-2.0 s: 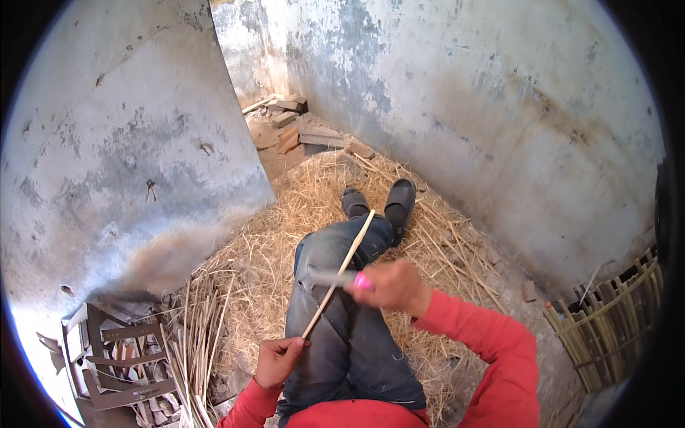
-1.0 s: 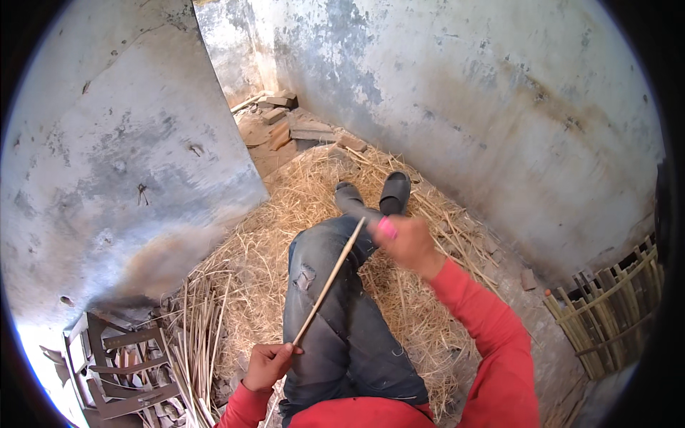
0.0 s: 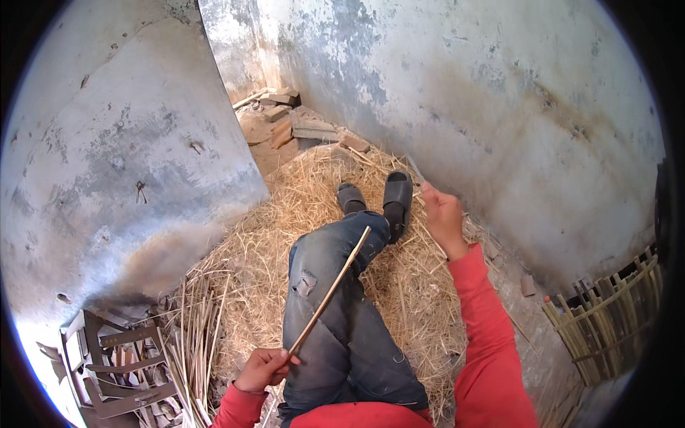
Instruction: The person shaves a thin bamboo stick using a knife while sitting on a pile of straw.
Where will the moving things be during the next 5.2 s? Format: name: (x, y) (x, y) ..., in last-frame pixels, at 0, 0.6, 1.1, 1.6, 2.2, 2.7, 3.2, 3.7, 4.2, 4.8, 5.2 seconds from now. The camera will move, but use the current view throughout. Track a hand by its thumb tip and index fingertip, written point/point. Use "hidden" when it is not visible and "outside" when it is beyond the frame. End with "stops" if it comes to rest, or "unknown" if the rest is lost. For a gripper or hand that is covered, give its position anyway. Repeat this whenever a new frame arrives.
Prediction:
thin bamboo stick: (326, 299) (335, 283) (322, 278) (319, 281) (325, 276) (328, 272) (346, 255) (346, 255) (352, 249) stops
knife with pink handle: (421, 179) (403, 206) (393, 202) (357, 242) (385, 215) (347, 254) (377, 221) (342, 254) (369, 224) (350, 252) (362, 240)
left hand: (286, 352)/(299, 364) (306, 321)/(306, 320) (266, 333)/(267, 336) (268, 334)/(268, 336) (270, 346)/(262, 326) (254, 353)/(253, 351) (293, 329)/(291, 328) (295, 324)/(292, 323) (298, 323)/(295, 322) (296, 322)/(299, 322) (297, 324)/(300, 325)
right hand: (421, 187)/(425, 210) (376, 226)/(368, 230) (408, 213)/(400, 234) (369, 244)/(375, 257) (394, 221)/(397, 237) (359, 257)/(367, 268) (380, 234)/(385, 251) (353, 260)/(358, 276) (373, 237)/(374, 259) (343, 264)/(346, 276) (373, 248)/(376, 264)

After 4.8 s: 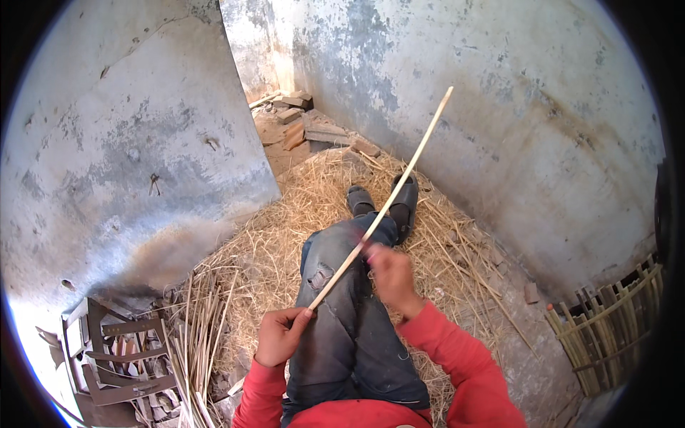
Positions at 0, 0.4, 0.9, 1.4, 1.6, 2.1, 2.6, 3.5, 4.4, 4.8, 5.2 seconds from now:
thin bamboo stick: (362, 244) (364, 243) (363, 241) (363, 239) (359, 240) (357, 241) (355, 245) (344, 268) (354, 260) (343, 274) (347, 272)
knife with pink handle: (366, 247) (378, 237) (375, 229) (396, 197) (351, 258) (369, 232) (390, 190) (356, 262) (339, 293) (415, 197) (347, 285)
left hand: (308, 313)/(310, 314) (309, 316)/(311, 317) (306, 314)/(311, 318) (304, 313)/(312, 321) (303, 312)/(313, 321) (303, 312)/(314, 324) (301, 316)/(311, 325) (275, 347)/(282, 348) (288, 342)/(294, 347) (267, 356)/(272, 358) (273, 352)/(271, 349)
right hand: (359, 258)/(361, 271) (388, 244)/(390, 260) (382, 242)/(380, 254) (405, 207)/(405, 226) (360, 258)/(367, 271) (372, 234)/(378, 245) (397, 198)/(398, 215) (362, 265)/(366, 272) (346, 304)/(369, 305) (416, 210)/(427, 235) (346, 300)/(374, 303)

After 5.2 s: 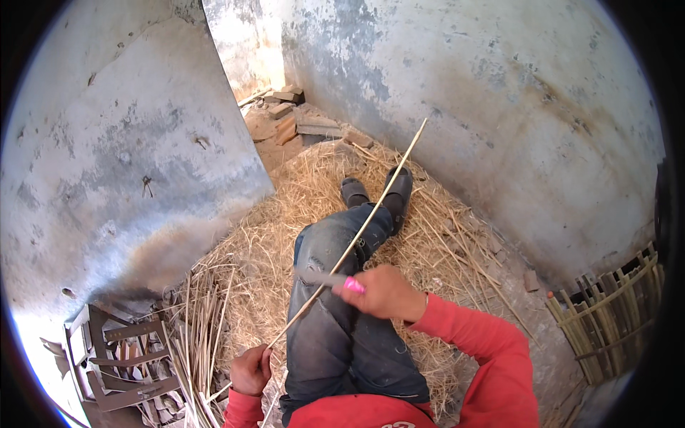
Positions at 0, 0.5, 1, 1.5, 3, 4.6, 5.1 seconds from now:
thin bamboo stick: (337, 266) (327, 278) (330, 273) (333, 282) (344, 265) (344, 261) (349, 262)
knife with pink handle: (336, 280) (405, 179) (334, 277) (445, 151) (381, 205) (358, 248) (386, 218)
left hand: (268, 351)/(266, 348) (256, 366)/(256, 366) (259, 363)/(257, 361) (257, 368)/(258, 367) (277, 340)/(276, 337) (284, 333)/(281, 327) (283, 332)/(283, 322)
right hand: (336, 296)/(365, 297) (401, 184)/(414, 206) (337, 286)/(364, 289) (444, 160)/(453, 184) (395, 217)/(392, 226) (366, 251)/(377, 263) (389, 231)/(393, 249)

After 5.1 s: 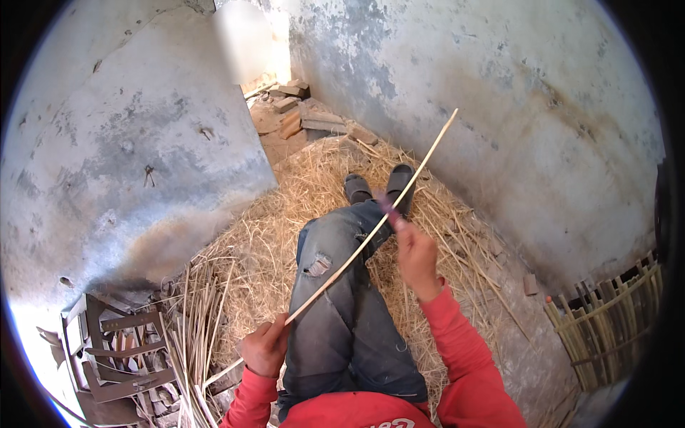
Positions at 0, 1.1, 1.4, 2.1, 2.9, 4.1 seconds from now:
thin bamboo stick: (353, 258) (354, 253) (353, 261) (334, 276) (334, 274) (343, 264)
knife with pink handle: (392, 214) (361, 245) (383, 222) (415, 192) (414, 193) (397, 215)
left hand: (284, 327)/(284, 316) (299, 321)/(294, 314) (284, 326)/(278, 326) (265, 335)/(256, 338) (260, 337)/(252, 341) (261, 336)/(254, 324)
right hand: (395, 228)/(398, 246) (365, 249)/(376, 264) (388, 232)/(392, 245) (423, 206)/(420, 219) (421, 205)/(416, 219) (405, 225)/(405, 244)

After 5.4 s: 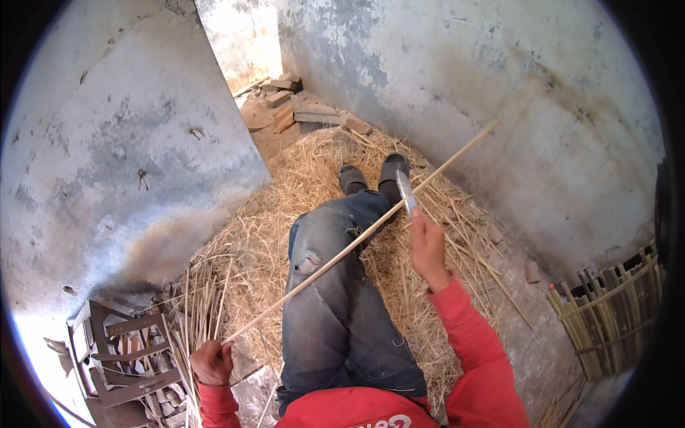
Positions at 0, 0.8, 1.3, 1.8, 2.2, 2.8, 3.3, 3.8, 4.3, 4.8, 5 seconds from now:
thin bamboo stick: (348, 249) (349, 246) (353, 246) (354, 246) (358, 244) (362, 237) (355, 245) (359, 243) (356, 229) (353, 240) (353, 237)
knife with pink handle: (409, 199) (397, 208) (391, 207) (410, 180) (397, 203) (393, 217) (397, 191) (374, 217) (372, 211) (426, 164) (405, 172)
left hand: (228, 342)/(221, 347) (234, 341)/(226, 347) (237, 338)/(229, 343) (239, 336)/(231, 341) (243, 334)/(235, 337) (243, 336)/(237, 343) (239, 339)/(232, 335) (244, 338)/(237, 334) (252, 340)/(249, 341) (228, 347)/(224, 344) (239, 339)/(234, 332)
right hand: (425, 207)/(421, 230) (409, 211)/(414, 240) (402, 215)/(402, 240) (419, 195)/(417, 214) (403, 216)/(395, 223) (411, 217)/(416, 249) (389, 210)/(403, 230) (390, 224)/(399, 225) (371, 241)/(378, 237) (409, 182)/(424, 177) (383, 197)/(401, 192)

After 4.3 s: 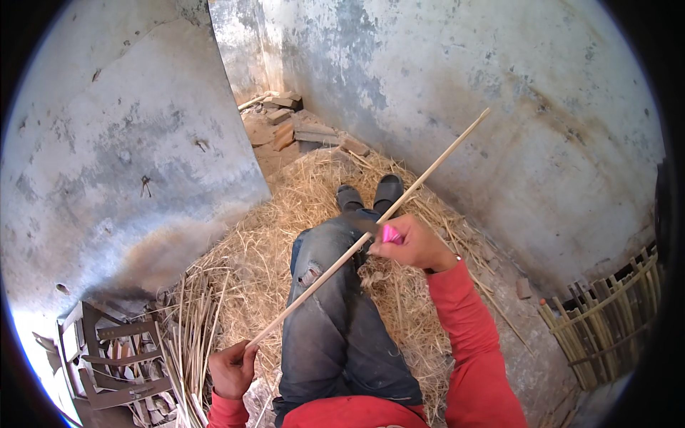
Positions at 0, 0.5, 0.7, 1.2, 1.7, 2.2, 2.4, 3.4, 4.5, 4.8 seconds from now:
thin bamboo stick: (358, 245) (354, 255) (354, 252) (335, 273) (330, 277) (336, 274) (337, 272) (336, 272) (343, 266) (350, 262)
knife with pink handle: (374, 228) (423, 186) (404, 193) (419, 193) (397, 206) (380, 232) (377, 235) (396, 209) (393, 210) (385, 222)
left hand: (252, 349)/(249, 350) (228, 355)/(223, 352) (239, 348)/(234, 340) (256, 345)/(249, 347) (251, 346)/(244, 351) (258, 346)/(251, 351) (258, 345)/(252, 349) (205, 369)/(191, 386) (228, 357)/(212, 375) (230, 355)/(217, 372)
right hand: (373, 255)/(379, 253) (407, 203)/(421, 198) (384, 216)/(400, 211) (423, 204)/(422, 218) (402, 213)/(405, 234) (388, 242)/(393, 262) (386, 246)/(391, 266) (402, 218)/(405, 238) (399, 220)/(398, 237) (390, 233)/(393, 251)

